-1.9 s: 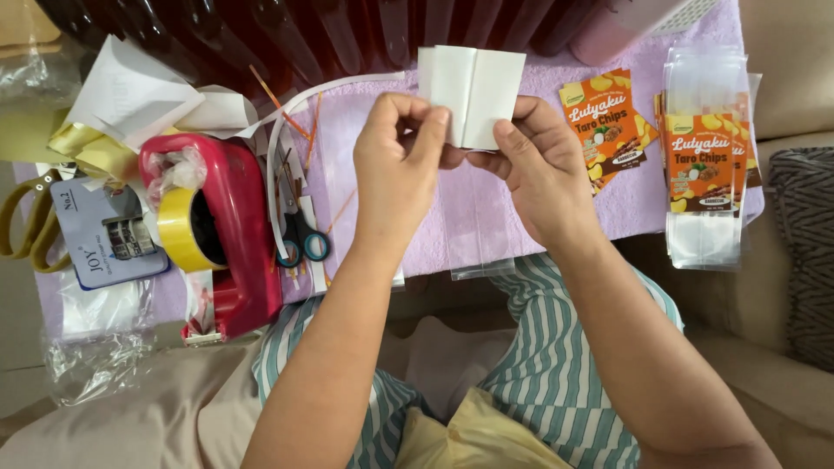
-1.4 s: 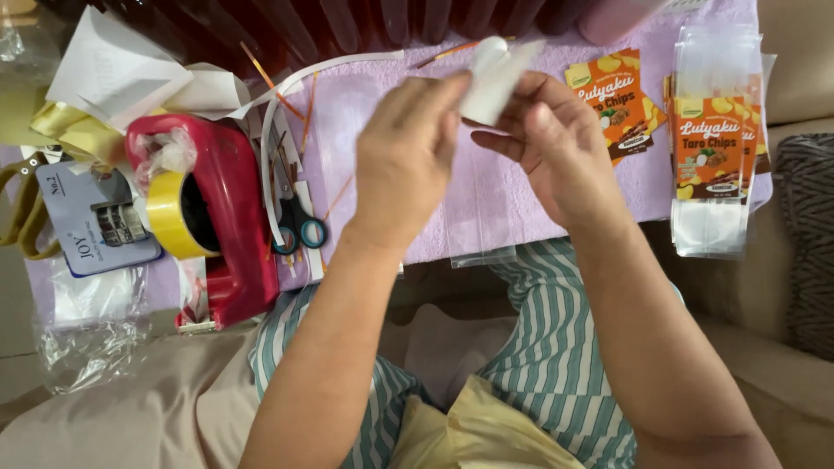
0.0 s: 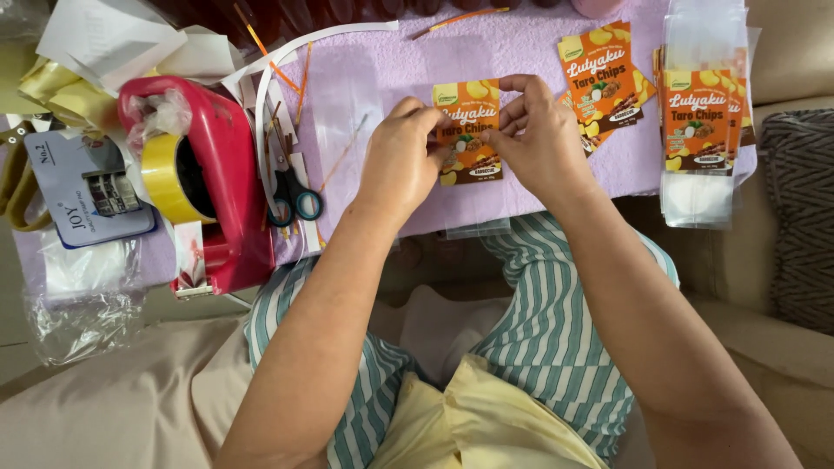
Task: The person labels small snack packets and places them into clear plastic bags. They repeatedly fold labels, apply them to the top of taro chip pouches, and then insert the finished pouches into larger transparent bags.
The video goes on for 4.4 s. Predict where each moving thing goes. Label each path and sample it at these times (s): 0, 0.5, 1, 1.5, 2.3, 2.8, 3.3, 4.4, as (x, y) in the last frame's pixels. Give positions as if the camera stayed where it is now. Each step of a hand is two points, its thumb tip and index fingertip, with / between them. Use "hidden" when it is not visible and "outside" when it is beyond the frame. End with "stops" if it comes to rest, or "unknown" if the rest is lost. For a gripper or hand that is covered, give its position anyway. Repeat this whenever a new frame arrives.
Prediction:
orange taro chips label: (468, 132) (469, 133) (470, 134) (468, 134) (469, 126) (467, 129) (462, 136) (721, 121)
clear plastic pouch: (468, 138) (468, 138) (468, 138) (468, 138) (468, 138) (468, 138) (465, 141) (720, 127)
white label backing paper: hidden hidden hidden hidden hidden (486, 184) outside (110, 42)
left hand: (446, 152)/(450, 127) (447, 153)/(448, 112) (448, 153)/(448, 112) (438, 154)/(450, 117) (417, 180)/(429, 182) (438, 198)/(449, 199) (157, 54)/(170, 57) (369, 177)/(310, 139)
right hand: (481, 135)/(500, 91) (485, 136)/(490, 108) (487, 136)/(489, 105) (490, 135)/(478, 105) (461, 94)/(460, 89) (456, 103)/(463, 91) (425, 139)/(452, 78) (740, 116)/(773, 65)

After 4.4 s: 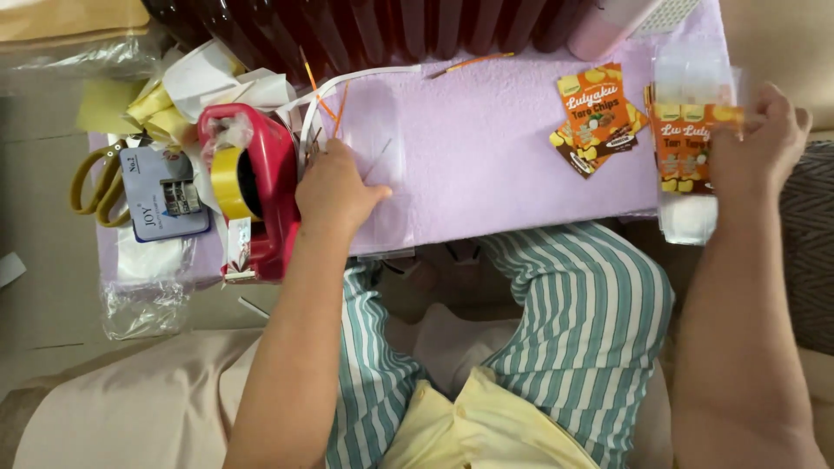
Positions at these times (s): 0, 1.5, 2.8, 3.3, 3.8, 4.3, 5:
orange taro chips label: (594, 104) (664, 86) (518, 133) (490, 165) (487, 166) (491, 161) (492, 152)
clear plastic pouch: (379, 164) (377, 162) (466, 162) (457, 148) stops
left hand: (389, 193)/(340, 159) (374, 183)/(341, 164) (459, 162)/(437, 133) (457, 142)/(464, 140) (453, 145)/(459, 145) (457, 145)/(460, 149) (454, 148)/(452, 152)
right hand: (728, 143)/(753, 98) (671, 87)/(675, 76) (517, 131)/(530, 114) (458, 145)/(468, 136) (465, 153)/(472, 145) (462, 149)/(465, 143) (473, 141)/(469, 145)

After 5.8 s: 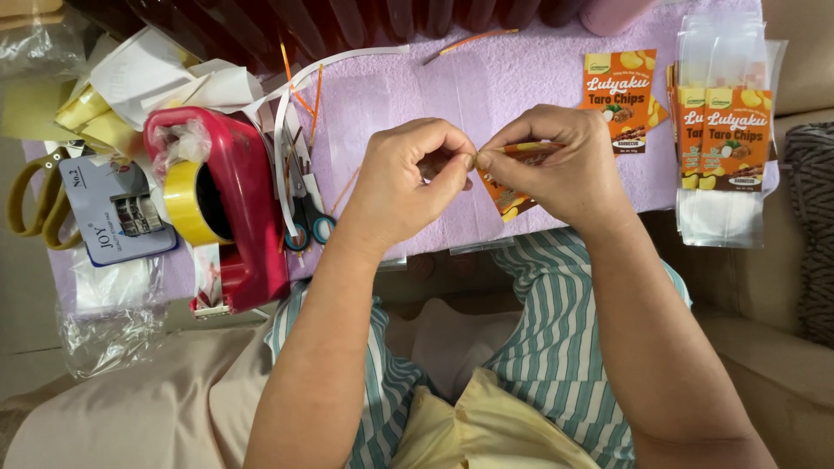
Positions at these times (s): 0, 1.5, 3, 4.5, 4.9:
orange taro chips label: (515, 176) (474, 95) (466, 149) stops
left hand: (467, 155)/(473, 167) (431, 114)/(439, 123) (438, 162)/(444, 143) (446, 166)/(444, 127) (446, 163)/(454, 129)
right hand: (483, 157)/(483, 153) (499, 120)/(490, 105) (478, 153)/(498, 111) (482, 152)/(488, 122) (485, 149)/(478, 119)

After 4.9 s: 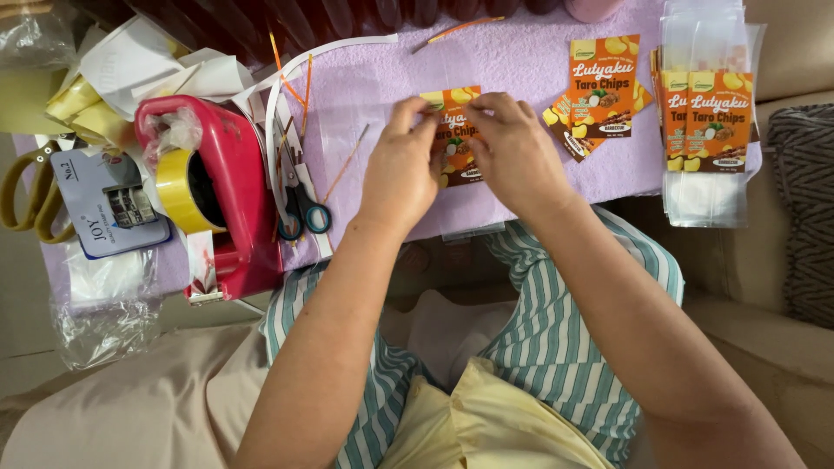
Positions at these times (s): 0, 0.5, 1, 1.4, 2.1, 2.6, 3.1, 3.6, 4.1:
orange taro chips label: (455, 137) (458, 137) (460, 116) (456, 129) (461, 137) (651, 85) (718, 114) stops
clear plastic pouch: (459, 141) (459, 141) (459, 141) (459, 141) (464, 147) (661, 97) (718, 119) stops
white label backing paper: hidden hidden (465, 135) (465, 196) (123, 50) (133, 61) stops
orange taro chips label: (603, 86) (603, 86) (603, 86) (603, 86) (603, 86) (603, 86) (603, 86) (614, 61) (608, 51)
clear plastic pouch: (351, 151) (351, 151) (351, 151) (351, 151) (351, 151) (351, 151) (351, 153) (350, 148) (437, 117)
left hand: (435, 152)/(442, 118) (431, 152)/(436, 131) (434, 140)/(445, 128) (429, 223)/(437, 228) (131, 92)/(139, 83) (382, 195)/(316, 143) (376, 190)/(309, 151) (333, 164)/(331, 160) (420, 143)/(439, 140)
right hand: (473, 137)/(465, 108) (450, 109)/(455, 98) (446, 114)/(450, 96) (444, 107)/(453, 94) (432, 156)/(463, 72) (626, 95)/(716, 1) (694, 94)/(717, 57) (602, 90)/(645, 45) (617, 53)/(620, 51)

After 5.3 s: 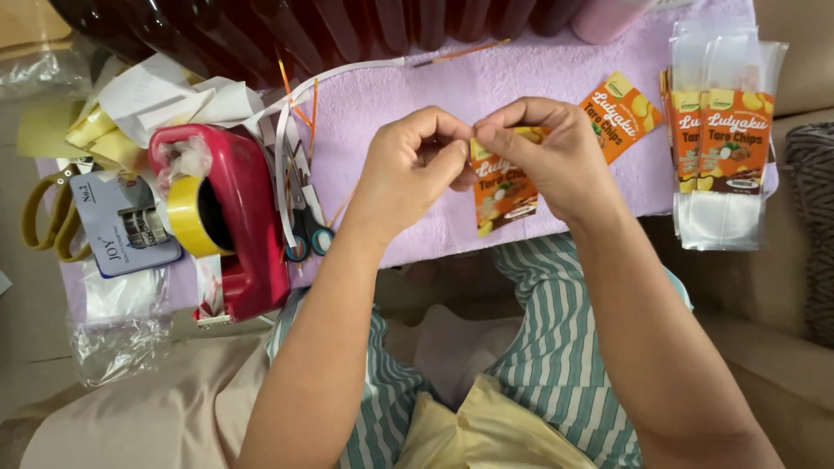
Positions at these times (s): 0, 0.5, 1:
left hand: (463, 147)/(478, 141) (468, 159)/(476, 159) (471, 156)/(473, 159)
right hand: (466, 139)/(476, 133) (466, 162)/(477, 148) (473, 161)/(483, 148)

